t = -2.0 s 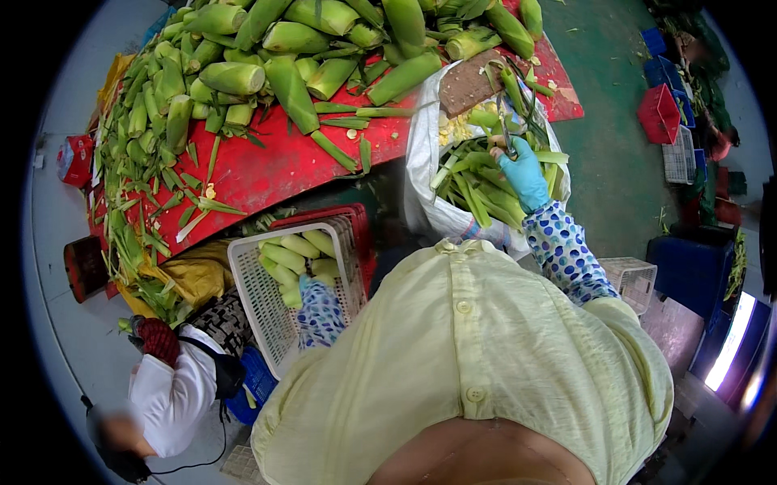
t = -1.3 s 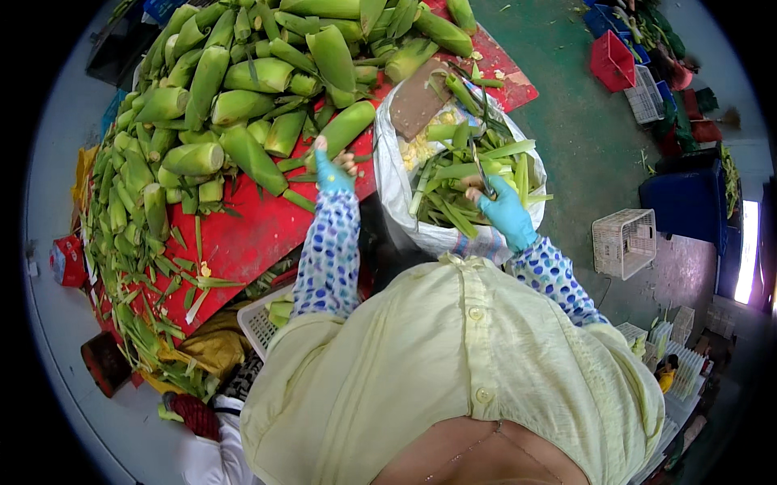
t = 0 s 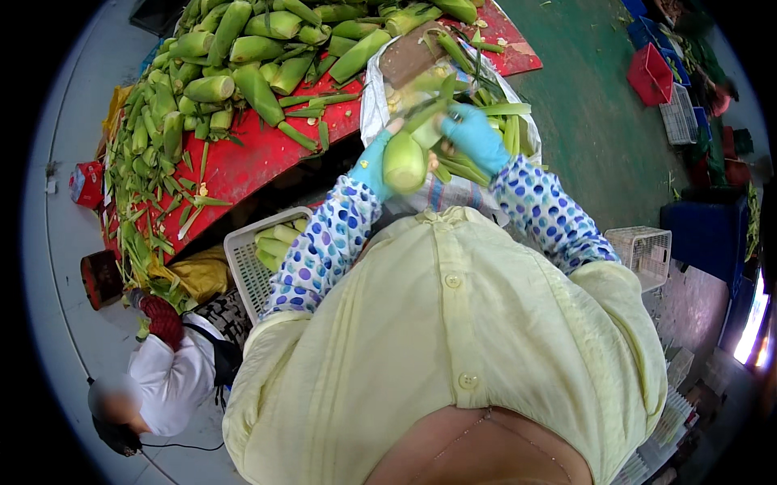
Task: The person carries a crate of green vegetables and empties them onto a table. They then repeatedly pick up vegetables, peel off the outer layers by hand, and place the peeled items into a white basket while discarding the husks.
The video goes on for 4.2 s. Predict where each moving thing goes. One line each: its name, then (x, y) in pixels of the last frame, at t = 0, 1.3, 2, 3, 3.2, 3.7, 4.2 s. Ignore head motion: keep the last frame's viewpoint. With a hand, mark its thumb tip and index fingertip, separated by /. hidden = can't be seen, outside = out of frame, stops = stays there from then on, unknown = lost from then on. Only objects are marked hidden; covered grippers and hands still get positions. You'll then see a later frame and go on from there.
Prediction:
small knife: (447, 107) (449, 131) (481, 106) (463, 119) (474, 83) (411, 16) (425, 60)
ear of corn: (455, 7) (455, 7) (455, 7) (455, 7) (455, 7) (411, 14) (400, 106)
left hand: (397, 121)/(426, 131) (415, 172)/(425, 142) (424, 170)/(418, 132) (283, 261)/(281, 260) (307, 240)/(307, 240) (311, 280)/(311, 279) (355, 124)/(384, 124)
right hand: (440, 120)/(440, 121) (437, 160)/(436, 137) (473, 134)/(479, 112) (457, 139)/(464, 121) (460, 102)/(474, 92) (420, 36)/(428, 13) (400, 78)/(405, 78)

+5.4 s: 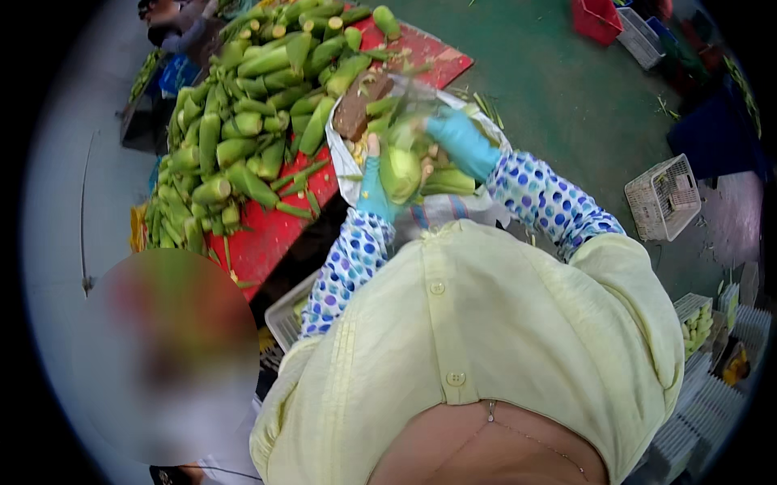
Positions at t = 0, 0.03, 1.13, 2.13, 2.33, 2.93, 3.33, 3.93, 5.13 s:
small knife: (415, 97) (412, 92) (420, 137) (406, 137) (411, 134) (394, 136) (405, 116) (415, 123) (329, 176)
ear of corn: (399, 170) (397, 171) (365, 172) (359, 175) (362, 169) (368, 161) (381, 157) (385, 178) (319, 196)
left hand: (367, 136)/(417, 136) (364, 141)/(413, 141) (401, 194)/(399, 161) (365, 164)/(362, 146) (382, 154)/(377, 143) (397, 160)/(371, 142) (407, 163)/(377, 137) (385, 170)/(371, 156) (327, 197)/(304, 176)
right hand: (419, 120)/(412, 123) (426, 109)/(420, 113) (406, 163)/(409, 150) (399, 161)/(399, 147) (403, 165)/(401, 155) (394, 156)/(390, 144) (406, 137)/(408, 129) (402, 131)/(399, 134) (348, 187)/(330, 176)

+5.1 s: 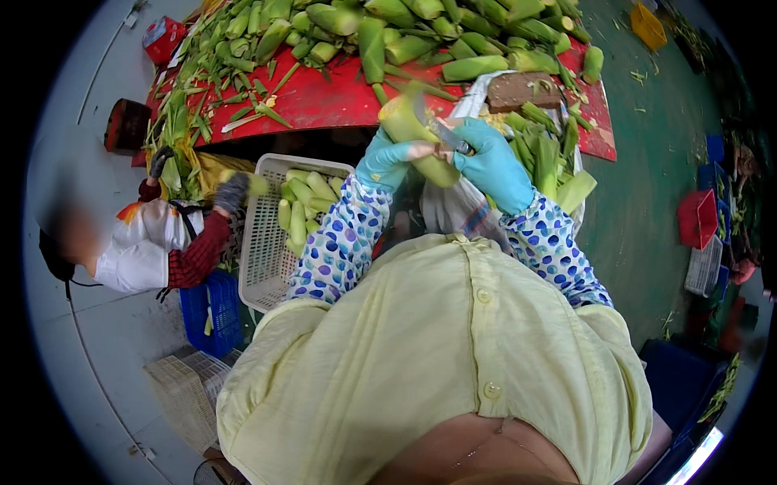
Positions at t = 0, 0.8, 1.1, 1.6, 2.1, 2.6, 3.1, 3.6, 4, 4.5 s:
small knife: (442, 131) (362, 68) (340, 84) (536, 108) (518, 84) (420, 117) (367, 95) (374, 93) (372, 89) (353, 91)
ear of corn: (418, 139) (330, 118) (320, 121) (320, 202) (318, 188) hidden hidden hidden hidden hidden
ear of corn: (334, 18) (334, 18) (334, 18) (334, 18) (334, 18) (343, 17) (343, 71) (297, 116) (321, 91) (342, 91)
left hand: (424, 150)/(422, 104) (321, 114)/(321, 98) (309, 115)/(319, 99) (311, 183)/(306, 185) (347, 188)/(338, 187) (363, 11)/(377, 25) (351, 65)/(377, 64) (312, 103)/(343, 92) (327, 87)/(354, 77) (351, 76)/(382, 75)
right hand: (446, 158)/(443, 132) (344, 96)/(351, 93) (329, 108)/(337, 101) (534, 105)/(537, 110) (509, 110)/(522, 85) (428, 135)/(440, 126) (390, 113)/(392, 74) (380, 106)/(378, 75) (377, 100)/(373, 65) (374, 111)/(369, 79)

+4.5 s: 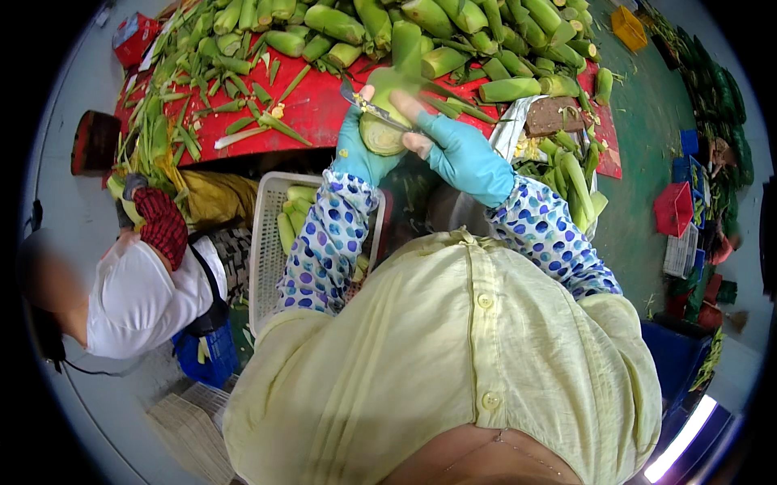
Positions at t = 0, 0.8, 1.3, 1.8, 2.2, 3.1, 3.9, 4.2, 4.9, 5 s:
small knife: (376, 112) (494, 143) (489, 151) (528, 119) (609, 130) (572, 149) (414, 62) (422, 69) (422, 186) (418, 183)
ear of corn: (386, 114) (495, 163) (498, 177) (519, 177) (490, 158) (383, 209) hidden hidden hidden hidden
ear of corn: (407, 48) (407, 48) (407, 48) (407, 48) (407, 48) (407, 48) (410, 57) (398, 104) (423, 169) (424, 176)
left hand: (360, 88)/(399, 90) (455, 152)/(465, 134) (466, 181)/(463, 145) (463, 175)/(468, 142) (457, 148)/(468, 133) (390, 218)/(372, 186) (366, 178)/(341, 161) (378, 116)/(361, 83) (404, 144)/(436, 143) (406, 153)/(437, 152)
right hand: (408, 144)/(401, 97) (499, 165)/(493, 137) (475, 172)/(471, 153) (508, 162)/(503, 155) (577, 174)/(566, 152) (569, 170)/(575, 155) (394, 84)/(407, 86) (435, 76)/(409, 101) (448, 211)/(444, 156) (449, 211)/(442, 161)

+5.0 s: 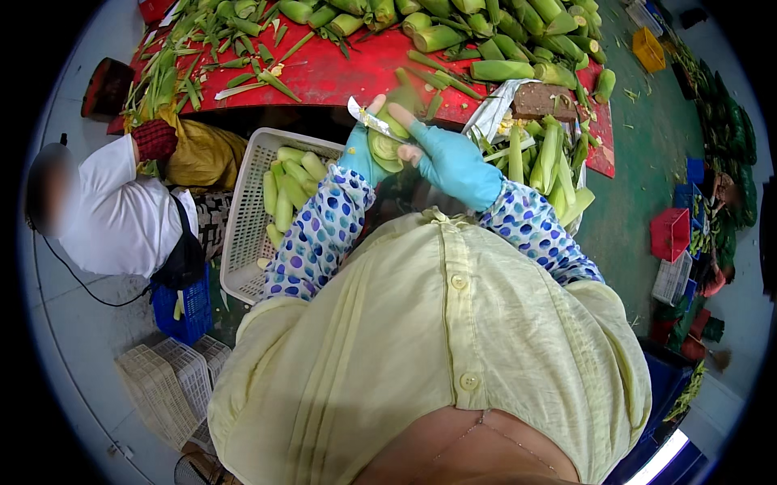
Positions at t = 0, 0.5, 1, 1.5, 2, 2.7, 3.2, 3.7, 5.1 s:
small knife: (376, 124) (571, 78) (542, 95) (425, 116) (409, 111) (563, 123) (455, 102) (456, 64) (545, 100)
ear of corn: (391, 127) (388, 127) (394, 112) (442, 105) (421, 118) (425, 115) (414, 108) (399, 90) (480, 125)
left hand: (374, 101)/(405, 104) (370, 97)/(413, 109) (382, 83)/(420, 96) (428, 73)/(463, 93) (410, 82)/(440, 97) (398, 111)/(433, 114) (430, 138)/(437, 104) (398, 93)/(410, 81) (476, 125)/(475, 103)
right hand: (404, 153)/(403, 105) (550, 86)/(558, 71) (538, 122)/(548, 102) (453, 148)/(462, 95) (435, 143)/(432, 96) (550, 143)/(564, 128) (437, 114)/(443, 112) (438, 99)/(436, 98) (503, 126)/(507, 119)

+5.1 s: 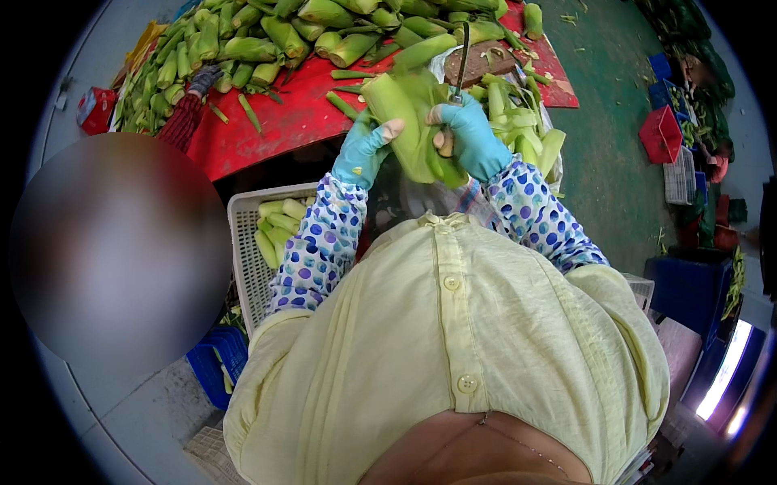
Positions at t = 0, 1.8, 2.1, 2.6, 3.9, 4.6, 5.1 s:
small knife: (461, 67) (389, 130) (339, 157) (341, 141) (250, 64) (317, 150) (460, 29)
ear of corn: (401, 125) (264, 342) (198, 416) hidden hidden hidden hidden
ear of corn: hidden hidden hidden hidden (263, 107) (321, 139) (305, 164)
left hand: (403, 123)/(399, 100) (241, 362)/(247, 340) (233, 387)/(236, 374) (308, 215)/(310, 214) (263, 129)/(233, 114) (294, 125)/(319, 113) (270, 162)/(321, 137)
right hand: (430, 111)/(434, 102) (393, 153)/(390, 152) (358, 184)/(352, 179) (368, 156)/(363, 149) (261, 68)/(270, 96) (348, 160)/(328, 117) (461, 25)/(451, 26)

